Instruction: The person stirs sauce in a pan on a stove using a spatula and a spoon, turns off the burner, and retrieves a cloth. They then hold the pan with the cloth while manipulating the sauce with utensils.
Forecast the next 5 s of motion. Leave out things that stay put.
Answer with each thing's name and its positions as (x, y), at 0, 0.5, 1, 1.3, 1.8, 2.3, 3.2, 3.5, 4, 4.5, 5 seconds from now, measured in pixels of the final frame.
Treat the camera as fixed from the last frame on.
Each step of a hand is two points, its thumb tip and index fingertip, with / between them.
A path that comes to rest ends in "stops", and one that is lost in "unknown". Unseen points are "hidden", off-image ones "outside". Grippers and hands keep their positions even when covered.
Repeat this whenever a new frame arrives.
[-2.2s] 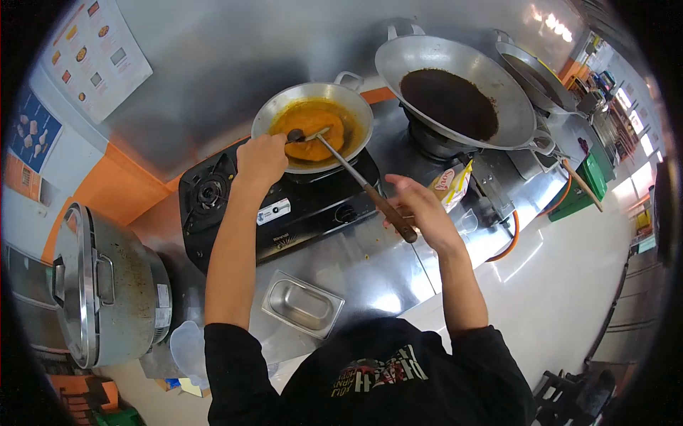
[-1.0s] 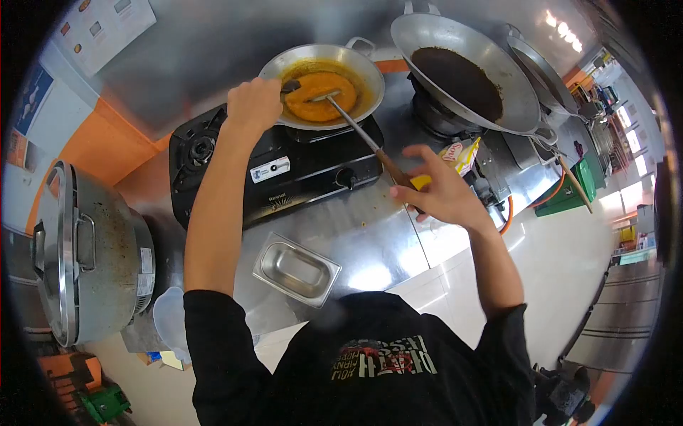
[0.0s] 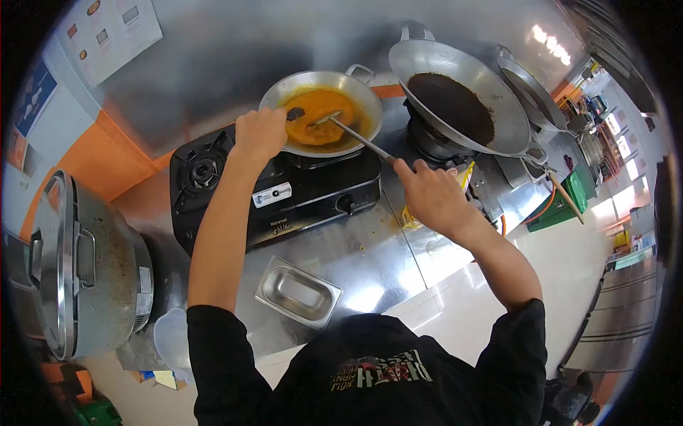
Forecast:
long metal spatula with wooden handle: (376, 149) (373, 157) (408, 156) (404, 164) (375, 150) (398, 140) (406, 147) (402, 150) (393, 142) (398, 134) (400, 155)
small metal spoon: (286, 118) (305, 118) (293, 124) (283, 126) (282, 126) (279, 121) (283, 126) (287, 128) (283, 122) (290, 122) (289, 123)
left hand: (275, 126)/(277, 119) (294, 128)/(297, 122) (281, 133)/(284, 125) (272, 136)/(272, 130) (271, 133)/(271, 127) (265, 131)/(266, 125) (271, 132)/(271, 127) (275, 132)/(275, 127) (271, 129)/(272, 125) (278, 130)/(278, 124) (277, 131)/(277, 124)
right hand: (412, 184)/(405, 164) (404, 198)/(399, 175) (458, 204)/(448, 180) (452, 202)/(441, 178) (406, 187)/(400, 169) (432, 158)/(423, 159) (424, 158)/(422, 157) (427, 158)/(428, 161) (412, 164)/(413, 159) (424, 159)/(422, 154) (420, 164)/(419, 165)

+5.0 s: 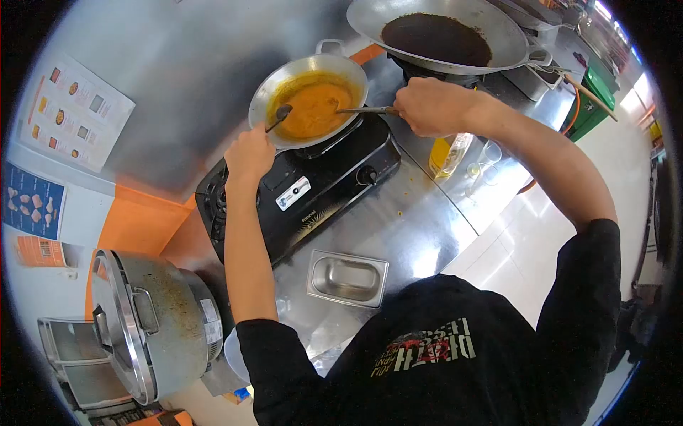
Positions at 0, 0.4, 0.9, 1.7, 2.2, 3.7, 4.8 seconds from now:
long metal spatula with wooden handle: (384, 110) (393, 108) (392, 108) (393, 109) (393, 108) (392, 101) (378, 79)
small metal spoon: (273, 125) (301, 113) (312, 106) (317, 108) (307, 105) (288, 126) (268, 124)
left hand: (264, 137)/(264, 130) (290, 122)/(291, 118) (297, 113)/(300, 111) (301, 112)/(305, 110) (305, 112)/(303, 109) (276, 145)/(276, 139) (259, 138)/(259, 135)
right hand: (408, 110)/(410, 112) (414, 109)/(419, 110) (418, 114)/(419, 116) (422, 118)/(419, 118) (421, 118)/(418, 117) (422, 110)/(420, 106) (435, 80)/(431, 73)

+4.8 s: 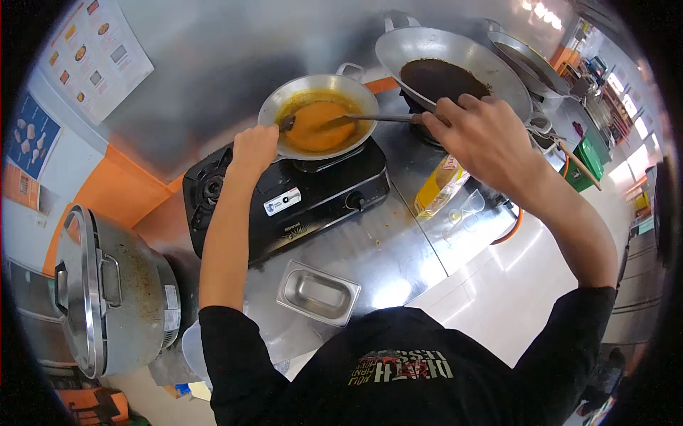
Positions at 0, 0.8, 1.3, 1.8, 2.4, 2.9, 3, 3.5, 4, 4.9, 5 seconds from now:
long metal spatula with wooden handle: (403, 118) (362, 144) (379, 135) (372, 140) (398, 156) (394, 155) (387, 152) (373, 149) (380, 153) stops
small metal spoon: (280, 129) (277, 125) (265, 124) (272, 125) (281, 128) (281, 129) (281, 128) (284, 120) (309, 116) (307, 119) (302, 122)
left hand: (268, 140)/(268, 137) (268, 138)/(268, 135) (257, 139)/(257, 132) (262, 140)/(262, 134) (272, 139)/(273, 135) (272, 141)/(273, 136) (272, 140)/(273, 136) (277, 134)/(277, 129) (304, 121)/(301, 123) (297, 125)/(297, 121) (292, 128)/(291, 124)
right hand: (451, 132)/(449, 124) (395, 177)/(388, 154) (413, 168)/(403, 147) (405, 169)/(397, 151) (453, 188)/(439, 164) (446, 186)/(433, 163) (434, 183)/(421, 161) (413, 185)/(402, 162) (418, 193)/(405, 168) (416, 189)/(410, 169) (420, 188)/(412, 167)

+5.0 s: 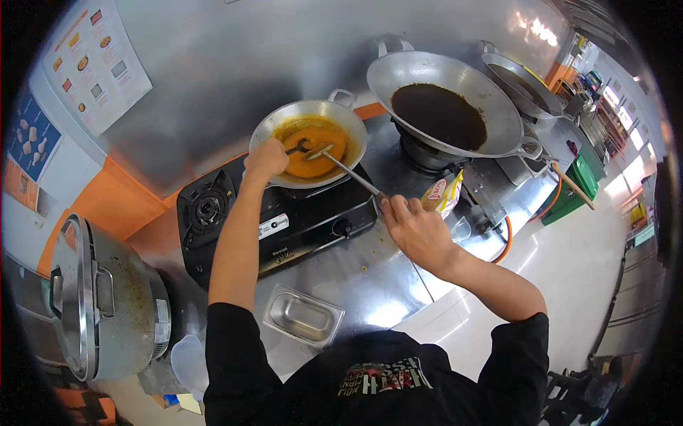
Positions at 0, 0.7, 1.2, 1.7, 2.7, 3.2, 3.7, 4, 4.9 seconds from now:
small metal spoon: (291, 150) (296, 143) (303, 146) (295, 147) (282, 160) (276, 163) (272, 158) (280, 139) (295, 149)
left hand: (281, 155)/(281, 151) (289, 144)/(289, 145) (287, 149)/(289, 152) (288, 152)/(287, 150) (268, 162)/(268, 164) (266, 163)/(262, 166) (262, 158)/(259, 160) (269, 148)/(269, 147) (282, 157)/(285, 158)
right hand: (400, 221)/(393, 200) (405, 225)/(396, 202) (402, 225)/(393, 202) (401, 224)/(394, 202) (420, 214)/(405, 187) (413, 221)/(400, 194) (411, 221)/(395, 194) (415, 235)/(399, 209) (412, 237)/(398, 213)

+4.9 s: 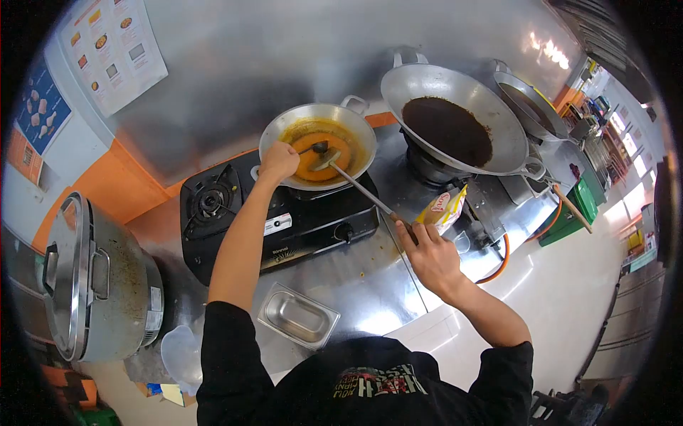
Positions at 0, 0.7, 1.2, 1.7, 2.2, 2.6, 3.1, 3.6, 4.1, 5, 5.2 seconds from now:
long metal spatula with wooden handle: (376, 200) (383, 197) (381, 198) (379, 201) (380, 200) (380, 200) (380, 199) (387, 186) (383, 193) (360, 165) (354, 167)
small metal spoon: (305, 150) (302, 146) (313, 154) (309, 153) (298, 160) (321, 149) (309, 151) (296, 152) (277, 150) (270, 145) (269, 142)
left hand: (292, 157)/(294, 159) (296, 141)/(292, 136) (303, 160)/(301, 155) (298, 157)/(299, 156) (288, 161)/(290, 161) (309, 156)/(309, 154) (298, 154)/(299, 152) (281, 154)/(283, 152) (268, 153)/(265, 150) (262, 152)/(257, 149) (262, 150)/(257, 148)
right hand: (414, 246)/(402, 222) (420, 236)/(408, 210) (413, 238)/(404, 213) (412, 244)/(400, 217) (413, 242)/(402, 215) (410, 241)/(402, 216) (409, 241)/(402, 216) (431, 219)/(417, 195) (427, 225)/(411, 199) (394, 201)/(385, 178) (387, 201)/(379, 179)

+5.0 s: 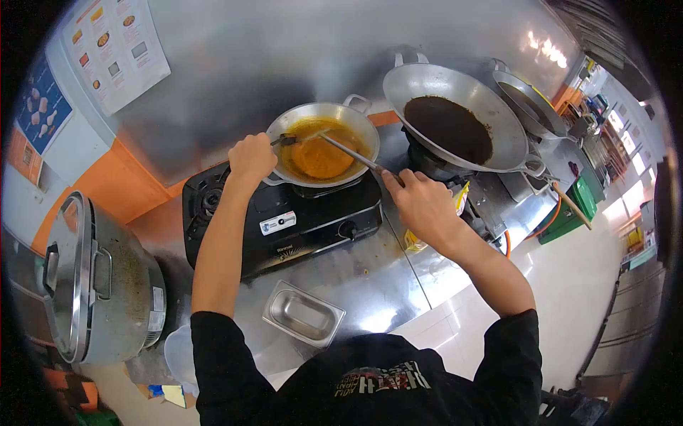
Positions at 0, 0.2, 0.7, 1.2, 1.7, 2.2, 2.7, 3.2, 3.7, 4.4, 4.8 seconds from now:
long metal spatula with wooden handle: (367, 162) (361, 164) (385, 184) (405, 194) (412, 191) (388, 187) (378, 183) (397, 189) (411, 188) (383, 186) (376, 181)
small metal spoon: (275, 143) (275, 139) (278, 143) (285, 150) (291, 155) (296, 159) (295, 152) (295, 152) (294, 155) (300, 162) (293, 153)
left hand: (268, 149)/(262, 147) (268, 148)/(263, 145) (270, 153)/(265, 149) (276, 158)/(273, 152) (282, 161)/(279, 156) (286, 166)/(283, 160) (284, 156)/(282, 153) (284, 157)/(281, 152) (284, 158)/(282, 154) (291, 169)/(290, 166) (284, 158)/(280, 158)
right hand: (401, 196)/(391, 174) (393, 197)/(385, 175) (421, 216)/(410, 192) (451, 225)/(434, 200) (467, 220)/(447, 198) (429, 216)/(415, 194) (416, 216)/(405, 193) (444, 216)/(428, 196) (466, 219)/(447, 196) (421, 217)/(410, 196) (411, 216)/(401, 194)

